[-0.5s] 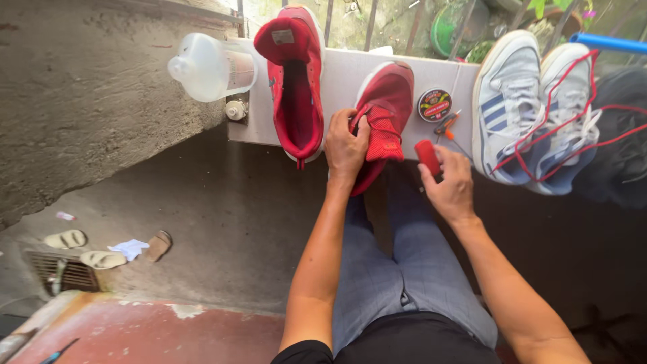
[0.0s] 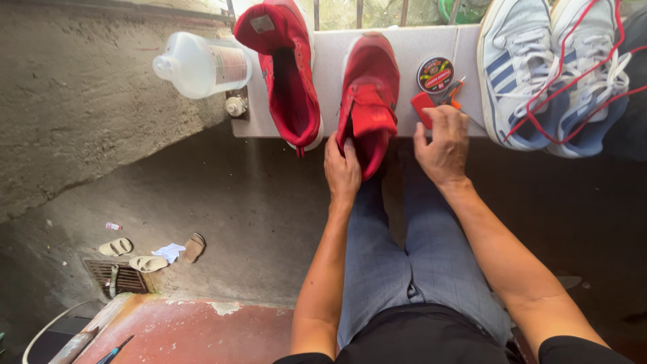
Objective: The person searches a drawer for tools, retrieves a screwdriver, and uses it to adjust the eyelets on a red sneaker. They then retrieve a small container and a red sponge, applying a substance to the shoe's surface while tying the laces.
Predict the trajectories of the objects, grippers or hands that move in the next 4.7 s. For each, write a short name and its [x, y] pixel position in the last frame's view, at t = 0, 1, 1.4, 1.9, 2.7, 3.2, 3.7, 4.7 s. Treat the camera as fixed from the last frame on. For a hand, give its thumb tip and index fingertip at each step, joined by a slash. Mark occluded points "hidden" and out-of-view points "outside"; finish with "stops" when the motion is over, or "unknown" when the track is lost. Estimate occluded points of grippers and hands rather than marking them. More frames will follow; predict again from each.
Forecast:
red sponge-like brush: [423, 107] [417, 122] stops
red shoelace: hidden [389, 157] [378, 182] [355, 207] [362, 205] [366, 206] [360, 202] [387, 219]
left hand: [348, 139]/[340, 129] [355, 141]/[344, 127] [366, 184]/[379, 180] [346, 184]/[367, 185] [350, 188]/[371, 177] [351, 190]/[372, 176] [335, 171]/[355, 162] [332, 105]/[327, 87]
right hand: [416, 127]/[424, 111] [394, 187]/[387, 189] [387, 223]/[374, 214] [384, 224]/[363, 219] [392, 227]/[380, 234] [389, 226]/[379, 235] [391, 232]/[382, 239] [432, 289]/[422, 288]

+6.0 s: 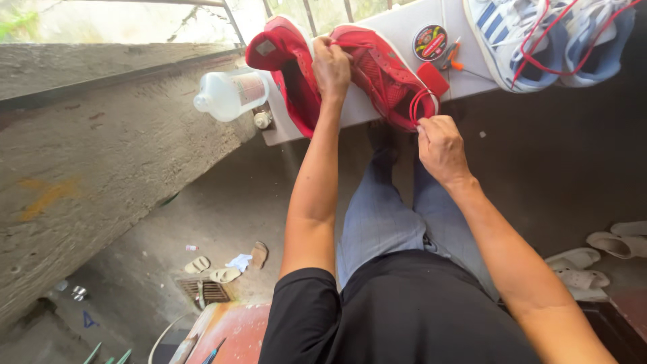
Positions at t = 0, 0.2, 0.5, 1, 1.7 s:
red shoelace: [417, 105] [418, 109] [423, 115] [450, 184] [458, 192]
left hand: [340, 48]/[339, 44] [353, 54]/[348, 50] [335, 38]/[347, 43] [348, 39]/[346, 46] [356, 47]/[349, 38]
right hand: [420, 132]/[420, 127] [420, 132]/[420, 126] [426, 138]/[425, 131] [523, 271]/[521, 264] [539, 303]/[540, 295]

